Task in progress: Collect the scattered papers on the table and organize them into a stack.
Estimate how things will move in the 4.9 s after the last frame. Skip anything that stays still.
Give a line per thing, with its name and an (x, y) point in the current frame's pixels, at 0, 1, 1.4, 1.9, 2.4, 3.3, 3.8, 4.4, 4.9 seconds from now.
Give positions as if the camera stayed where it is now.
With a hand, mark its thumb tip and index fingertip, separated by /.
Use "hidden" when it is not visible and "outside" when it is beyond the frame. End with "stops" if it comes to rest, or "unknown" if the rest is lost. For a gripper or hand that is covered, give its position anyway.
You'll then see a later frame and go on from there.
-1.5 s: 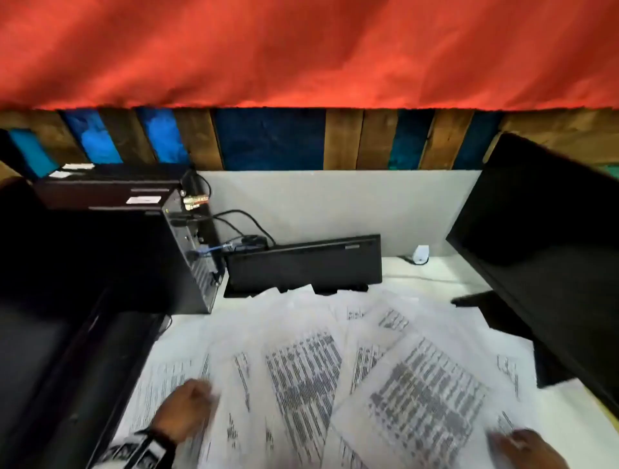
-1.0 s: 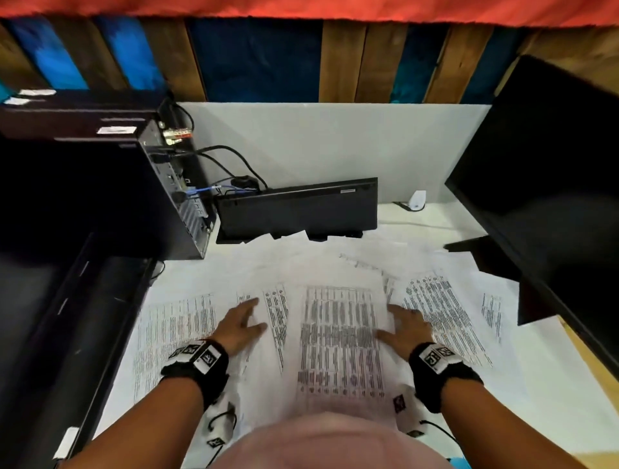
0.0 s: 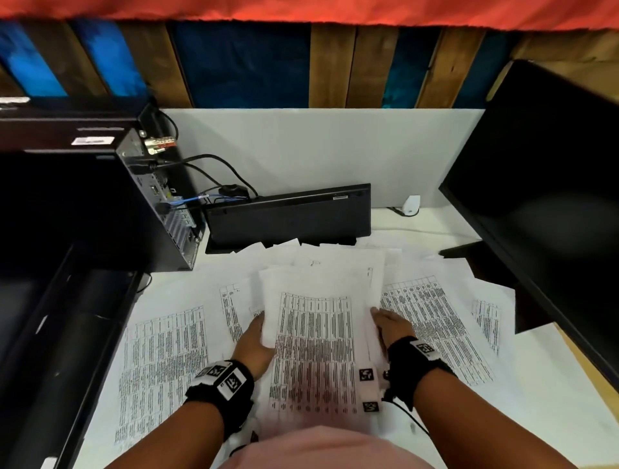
stack of printed white papers: (317, 343) (318, 334) (321, 334) (320, 342) (321, 339) (311, 337) (318, 336) (322, 336) (330, 318)
left hand: (274, 350)/(268, 314) (292, 336)/(263, 317) (288, 348)/(276, 332) (259, 356)/(250, 345) (260, 355)/(250, 343) (266, 359)/(237, 333) (263, 361)/(234, 333) (261, 362)/(237, 339) (250, 315)/(252, 327)
right hand: (370, 311)/(372, 312) (351, 334)/(370, 321) (366, 322)/(379, 315) (452, 316)/(457, 322) (434, 327)/(442, 329) (410, 316)/(444, 312) (412, 314)/(444, 316) (499, 242)/(507, 225) (368, 307)/(380, 290)

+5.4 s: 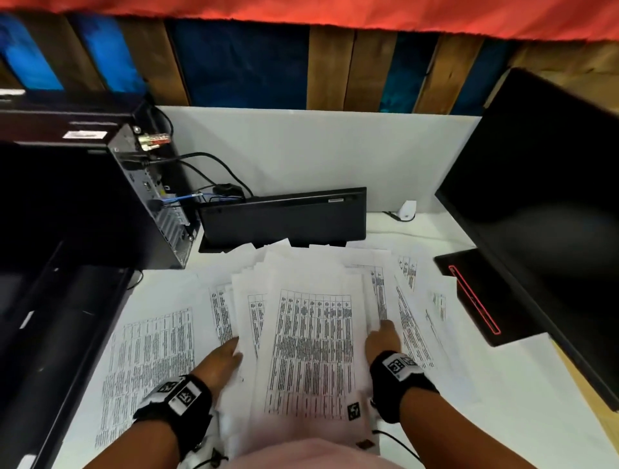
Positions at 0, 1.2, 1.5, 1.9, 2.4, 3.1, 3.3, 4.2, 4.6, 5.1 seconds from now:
stack of printed white papers: (309, 348) (304, 342) (295, 345) (315, 319) (293, 339) (304, 333) (302, 334) (289, 341) (287, 343) (289, 336)
left hand: (240, 355)/(236, 340) (254, 360)/(240, 346) (256, 360)/(232, 344) (247, 338)/(246, 340) (265, 331)/(246, 333) (205, 335)/(186, 331) (164, 377)/(98, 390) (186, 363)/(144, 374) (172, 374)/(103, 384) (156, 347)/(152, 335)
right hand: (373, 334)/(378, 325) (414, 301)/(415, 300) (471, 245)/(475, 247) (367, 284)/(376, 278) (354, 333)/(348, 320) (354, 341)/(381, 323) (355, 337)/(381, 325) (364, 336)/(390, 322) stops

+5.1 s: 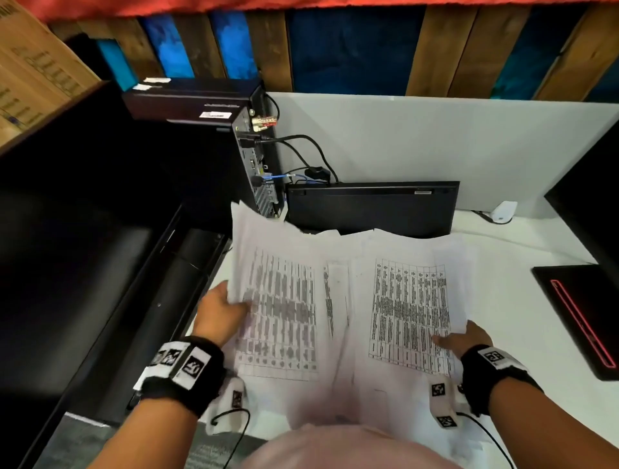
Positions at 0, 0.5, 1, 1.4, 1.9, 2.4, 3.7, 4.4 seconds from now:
stack of printed white papers: (363, 319) (396, 325) (380, 327) (381, 329) (380, 328) (379, 322) (381, 318) (369, 317)
left hand: (249, 303)/(247, 292) (225, 194)/(213, 196) (336, 314)/(324, 300) (330, 302)/(315, 301) (310, 314)/(313, 319) (317, 331)/(318, 334) (326, 294)/(309, 292) (344, 293)/(319, 286)
right hand: (434, 335)/(471, 324) (433, 337)/(468, 326) (473, 310)/(465, 321) (463, 310)/(462, 320) (475, 337)/(476, 341) (461, 347)/(468, 355) outside (431, 367)/(434, 361)

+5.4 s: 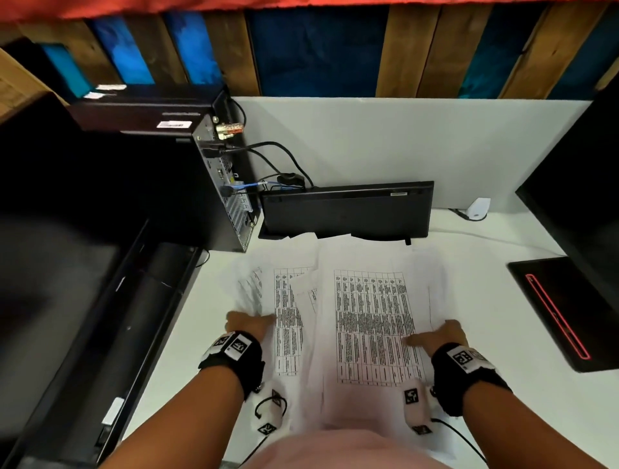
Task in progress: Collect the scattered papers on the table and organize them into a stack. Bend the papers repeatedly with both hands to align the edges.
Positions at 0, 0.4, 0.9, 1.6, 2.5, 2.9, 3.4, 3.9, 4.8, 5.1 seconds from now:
stack of printed white papers: (348, 329) (353, 327) (360, 329) (361, 341) (359, 341) (345, 331) (346, 322) (359, 333) (346, 326) (344, 326)
left hand: (285, 312)/(246, 319) (294, 322)/(266, 318) (223, 268)/(217, 259) (321, 355)/(285, 317) (291, 306)/(279, 306) (249, 257)/(247, 263) (219, 174)/(215, 185) (303, 307)/(290, 305) (310, 323)/(279, 309) (308, 339)/(299, 322)
right hand: (405, 342)/(447, 327) (409, 337)/(437, 332) (413, 342)/(429, 336) (445, 306)/(443, 325) (400, 340)/(416, 327) (411, 332)/(433, 328) (414, 337)/(431, 335) (419, 314)/(425, 331) (378, 334)/(412, 325) (359, 341)/(388, 336)

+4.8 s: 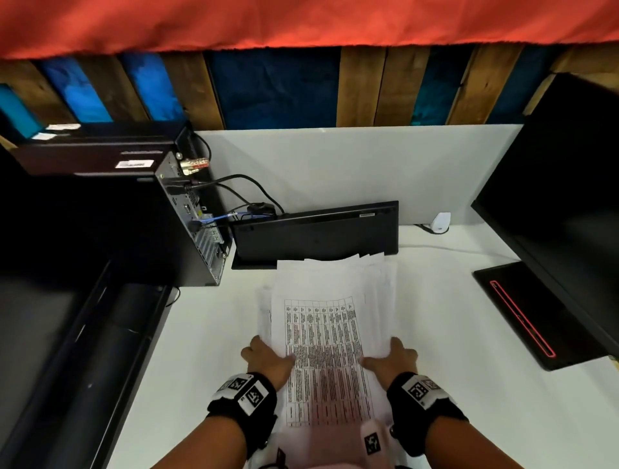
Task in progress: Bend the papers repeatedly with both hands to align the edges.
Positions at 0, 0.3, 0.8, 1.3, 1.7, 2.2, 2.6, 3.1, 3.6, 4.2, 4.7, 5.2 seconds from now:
stack of printed white papers: (329, 353) (327, 353) (345, 308) (340, 279) (340, 289) (338, 328) (335, 379) (331, 372) (325, 357) (339, 371) (343, 364) (332, 245)
left hand: (292, 355)/(259, 342) (291, 371)/(281, 354) (290, 355)/(290, 322) (269, 319)/(265, 279) (269, 312)/(257, 285) (255, 277)/(266, 282) (266, 342)/(254, 335) (231, 319)/(237, 325) (193, 191)/(200, 206) (279, 348)/(262, 335) (303, 368)/(273, 352) (269, 273)/(265, 260)
right hand: (361, 358)/(393, 344) (343, 367)/(371, 357) (368, 361)/(366, 339) (379, 321)/(388, 281) (378, 322)/(391, 288) (373, 312)/(380, 290) (364, 365)/(385, 359) (377, 362)/(387, 352) (379, 369)/(389, 361) (399, 341)/(398, 351) (378, 398)/(379, 375) (380, 314)/(385, 297)

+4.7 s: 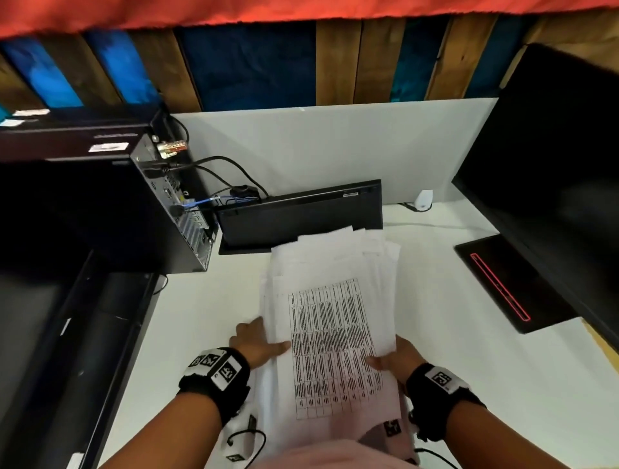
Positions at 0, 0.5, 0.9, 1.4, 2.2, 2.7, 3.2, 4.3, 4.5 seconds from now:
stack of printed white papers: (331, 338) (313, 220) (316, 239) (312, 248) (312, 249) (307, 256) (303, 260) (291, 269) (294, 271)
left hand: (293, 344)/(263, 331) (252, 250)/(247, 238) (264, 262)/(249, 240) (261, 275)/(253, 227) (266, 268)/(253, 237) (238, 215)/(243, 215) (238, 215)/(236, 216) (236, 225)/(235, 225) (232, 225)/(234, 227)
right hand: (365, 367)/(366, 347) (362, 285)/(366, 269) (348, 276)/(358, 261) (352, 281)/(359, 236) (347, 261)/(362, 232) (349, 234)/(372, 216) (344, 241)/(361, 215) (314, 252)/(372, 162) (318, 238)/(367, 194)

